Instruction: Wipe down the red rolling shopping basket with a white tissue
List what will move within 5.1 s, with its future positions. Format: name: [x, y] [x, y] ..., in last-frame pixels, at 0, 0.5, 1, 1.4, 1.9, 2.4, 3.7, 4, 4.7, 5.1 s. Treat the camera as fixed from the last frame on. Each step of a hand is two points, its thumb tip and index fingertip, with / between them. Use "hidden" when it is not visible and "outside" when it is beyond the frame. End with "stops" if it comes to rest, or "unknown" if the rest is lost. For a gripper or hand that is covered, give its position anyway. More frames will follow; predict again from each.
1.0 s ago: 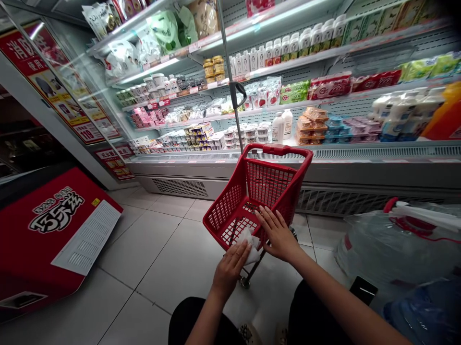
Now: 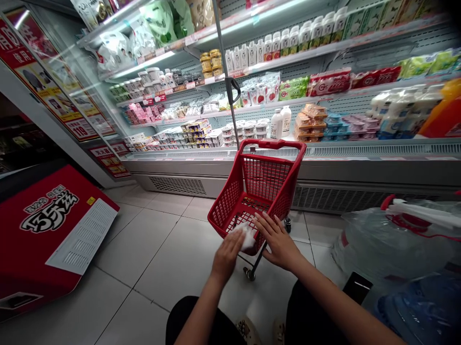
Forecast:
red rolling shopping basket: [256, 195] [256, 199] [249, 200] [244, 198] [243, 197] [246, 195] [245, 205] stops
white tissue: [245, 235] [234, 235] [263, 238] [234, 235] [247, 237] [241, 217] [256, 221] [248, 217] [235, 214] [223, 210]
left hand: [234, 248]/[246, 233] [226, 247]/[236, 233] [263, 256]/[273, 240] [223, 252]/[235, 238] [245, 249]/[256, 239] [237, 225]/[247, 217] [247, 235]/[259, 223] [246, 231]/[255, 216] [235, 225]/[242, 211] [216, 222]/[227, 209]
right hand: [266, 246]/[254, 220] [280, 241]/[266, 217] [274, 258]/[271, 229] [276, 250]/[275, 222] [272, 255]/[261, 229] [281, 245]/[271, 220] [280, 248]/[279, 220] [278, 246]/[282, 217] [273, 242]/[280, 214] [277, 240]/[275, 214]

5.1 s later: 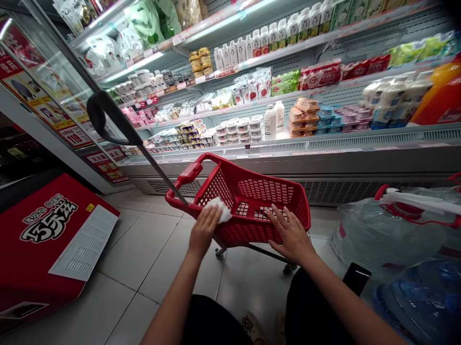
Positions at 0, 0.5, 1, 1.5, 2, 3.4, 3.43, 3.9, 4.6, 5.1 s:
red rolling shopping basket: [241, 203] [239, 203] [240, 203] [239, 203] [237, 202] [231, 202] [231, 203] [228, 207] [247, 200] [257, 203]
white tissue: [218, 210] [226, 212] [260, 221] [209, 204] [251, 225] [227, 245] [226, 246] [208, 250] [208, 242] [209, 236]
left hand: [212, 222]/[222, 208] [220, 225]/[229, 211] [262, 235]/[268, 220] [208, 218]/[214, 202] [246, 238]/[256, 224] [226, 267]/[234, 246] [226, 267]/[234, 245] [207, 264]/[218, 246] [208, 257]/[218, 242] [220, 249]/[224, 228]
right hand: [272, 236]/[269, 211] [270, 238]/[265, 213] [269, 240]/[266, 215] [284, 238]/[283, 213] [265, 251]/[265, 221] [243, 247]/[239, 224] [242, 248]/[237, 226] [239, 255]/[228, 227] [241, 240]/[231, 217] [233, 246]/[228, 216]

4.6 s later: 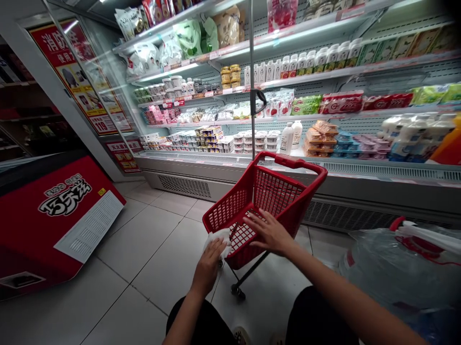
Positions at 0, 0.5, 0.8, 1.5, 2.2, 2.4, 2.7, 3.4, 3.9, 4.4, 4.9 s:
red rolling shopping basket: [261, 207] [271, 211] [274, 212] [269, 212] [264, 214] [264, 212] [263, 213] [270, 212] [275, 212] [281, 211] [284, 211]
white tissue: [218, 241] [220, 235] [219, 235] [240, 231] [244, 229] [237, 227] [263, 227] [245, 232] [225, 238] [235, 243] [254, 237]
left hand: [216, 256]/[228, 243] [229, 251]/[236, 230] [218, 246]/[229, 229] [242, 240]/[252, 226] [248, 239]/[258, 223] [241, 238]/[252, 219] [285, 233]/[289, 216] [247, 243]/[258, 229] [221, 252]/[231, 234] [224, 258]/[238, 244] [260, 246]/[268, 233]
right hand: [250, 245]/[244, 221] [242, 249]/[241, 219] [254, 243]/[247, 218] [267, 237]/[258, 212] [276, 245]/[272, 213] [282, 248]/[281, 214] [284, 243]/[286, 211] [262, 246]/[259, 217] [258, 248]/[262, 220] [265, 247]/[261, 221] [269, 247]/[261, 221]

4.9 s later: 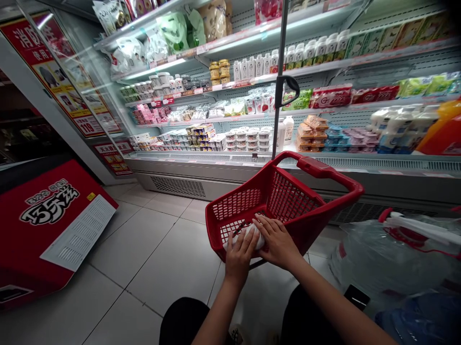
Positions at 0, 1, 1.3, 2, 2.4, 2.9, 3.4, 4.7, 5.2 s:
red rolling shopping basket: [275, 209] [280, 207] [280, 207] [267, 204] [261, 205] [255, 205] [255, 204] [259, 202] [256, 207]
white tissue: [246, 237] [232, 235] [225, 237] [220, 232] [237, 244] [225, 236] [244, 243] [252, 237] [257, 241]
left hand: [252, 246]/[260, 232] [223, 245]/[236, 231] [218, 248]/[231, 235] [215, 243]/[225, 233] [233, 260]/[243, 246] [217, 248]/[230, 235] [237, 254]/[249, 243] [250, 250]/[257, 244] [249, 254]/[262, 245]
right hand: [261, 246]/[253, 220] [261, 242]/[253, 220] [267, 239]/[256, 219] [253, 253]/[246, 226] [250, 245]/[253, 220] [256, 249]/[255, 226] [260, 252]/[259, 230] [264, 246]/[266, 224] [283, 250]/[280, 228]

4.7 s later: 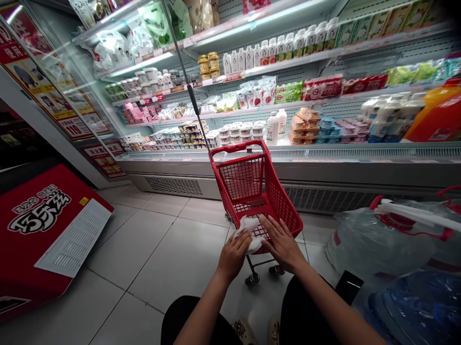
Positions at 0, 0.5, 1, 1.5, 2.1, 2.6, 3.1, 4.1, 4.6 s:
red rolling shopping basket: [254, 197] [251, 203] [242, 203] [233, 202] [228, 205] [230, 207] [234, 208] [235, 210] [241, 212]
white tissue: [249, 233] [254, 237] [243, 225] [241, 228] [247, 228] [218, 217] [214, 215] [199, 213] [193, 215]
left hand: [247, 246]/[254, 239] [247, 249]/[258, 240] [246, 238]/[257, 226] [243, 244]/[254, 233] [247, 244]/[260, 233] [221, 232]/[230, 219] [213, 228]/[224, 216] [202, 227]/[212, 213] [190, 228]/[200, 212]
right hand: [261, 241]/[261, 219] [279, 243]/[276, 222] [279, 235]/[276, 216] [257, 242]/[256, 220] [265, 239]/[261, 220] [268, 234]/[265, 215] [268, 233]/[266, 214] [269, 231]/[266, 213] [279, 224]/[276, 208]

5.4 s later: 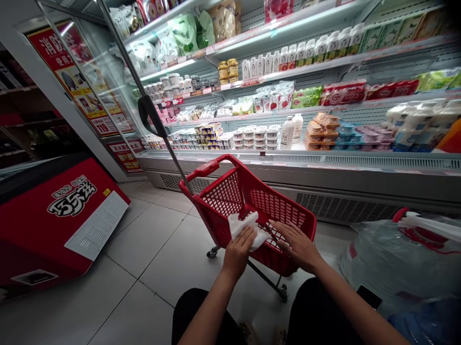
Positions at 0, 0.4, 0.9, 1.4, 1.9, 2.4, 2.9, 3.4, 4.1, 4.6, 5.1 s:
red rolling shopping basket: [249, 211] [246, 211] [242, 205] [240, 200] [240, 201] [237, 204] [236, 203] [236, 205] [238, 204] [247, 205] [260, 208]
white tissue: [247, 229] [223, 209] [226, 211] [236, 223] [226, 215] [220, 239] [222, 239] [194, 235] [210, 247] [199, 239] [207, 234]
left hand: [245, 241]/[256, 231] [222, 223]/[231, 209] [227, 223]/[235, 212] [235, 238]/[244, 225] [227, 229]/[233, 215] [216, 261]/[226, 240] [225, 261]/[231, 239] [197, 250]/[202, 232] [207, 270]/[217, 247] [204, 258]/[208, 235] [208, 247]/[214, 229]
right hand: [275, 243]/[269, 224] [266, 242]/[263, 224] [257, 251]/[251, 226] [247, 235]/[248, 218] [257, 241]/[254, 221] [247, 249]/[239, 229] [241, 252]/[234, 230] [240, 252]/[233, 227] [243, 230]/[238, 210] [233, 248]/[232, 218] [260, 232]/[259, 207]

